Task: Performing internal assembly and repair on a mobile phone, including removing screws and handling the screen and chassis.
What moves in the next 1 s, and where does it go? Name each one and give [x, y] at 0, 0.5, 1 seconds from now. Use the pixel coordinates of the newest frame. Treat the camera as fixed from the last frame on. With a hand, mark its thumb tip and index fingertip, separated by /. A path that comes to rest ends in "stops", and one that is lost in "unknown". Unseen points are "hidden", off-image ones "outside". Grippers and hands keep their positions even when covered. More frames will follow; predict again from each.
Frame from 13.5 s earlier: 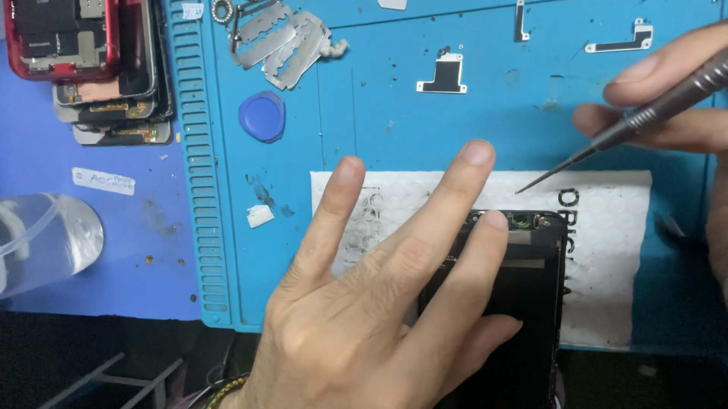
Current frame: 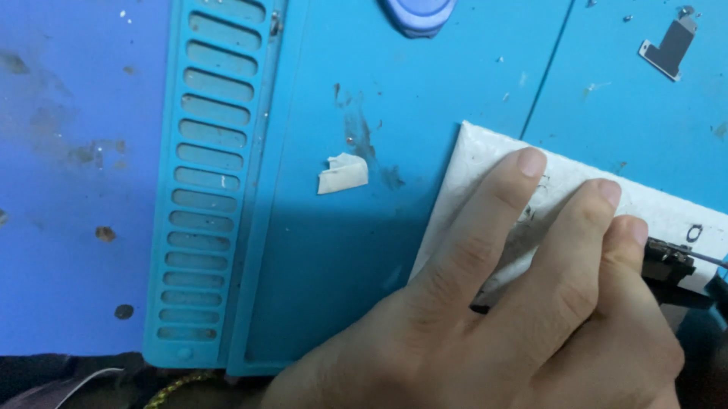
black phone screen assembly: [671, 284] [692, 300] outside
left hand: [673, 249]/[664, 276] [606, 269]/[600, 300] outside

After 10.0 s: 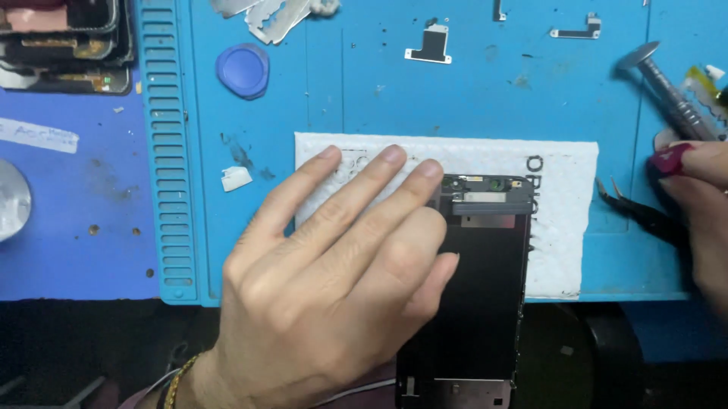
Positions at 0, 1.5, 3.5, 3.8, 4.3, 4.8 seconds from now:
precision screwdriver with magenta cap: [696, 170] [649, 189] stops
black phone screen assembly: [472, 298] [474, 291] [442, 275] [465, 287] [455, 310] [458, 310]
left hand: [454, 241]/[435, 222] [479, 175]/[450, 187] [441, 241]/[430, 239] [435, 292]/[435, 272] outside/[442, 237] [482, 393]/[476, 214]
right hand: [682, 167]/[664, 147] [536, 282]/[515, 226] unknown

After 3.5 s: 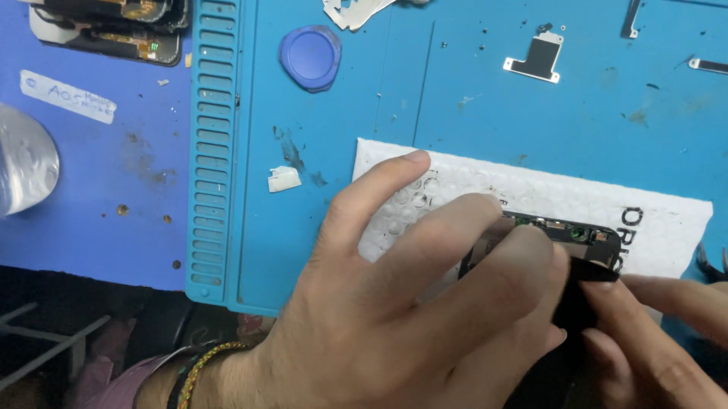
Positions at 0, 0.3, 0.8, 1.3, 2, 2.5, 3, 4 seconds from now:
black phone screen assembly: [552, 341] [536, 332] [533, 365] [536, 365] [559, 386] [522, 392] [517, 407] [508, 394]
left hand: [556, 299]/[536, 290] [539, 360]/[535, 330] outside/[555, 293] outside/[597, 270] outside/[590, 287] outside/[555, 279] outside/[555, 295] outside/[551, 285]

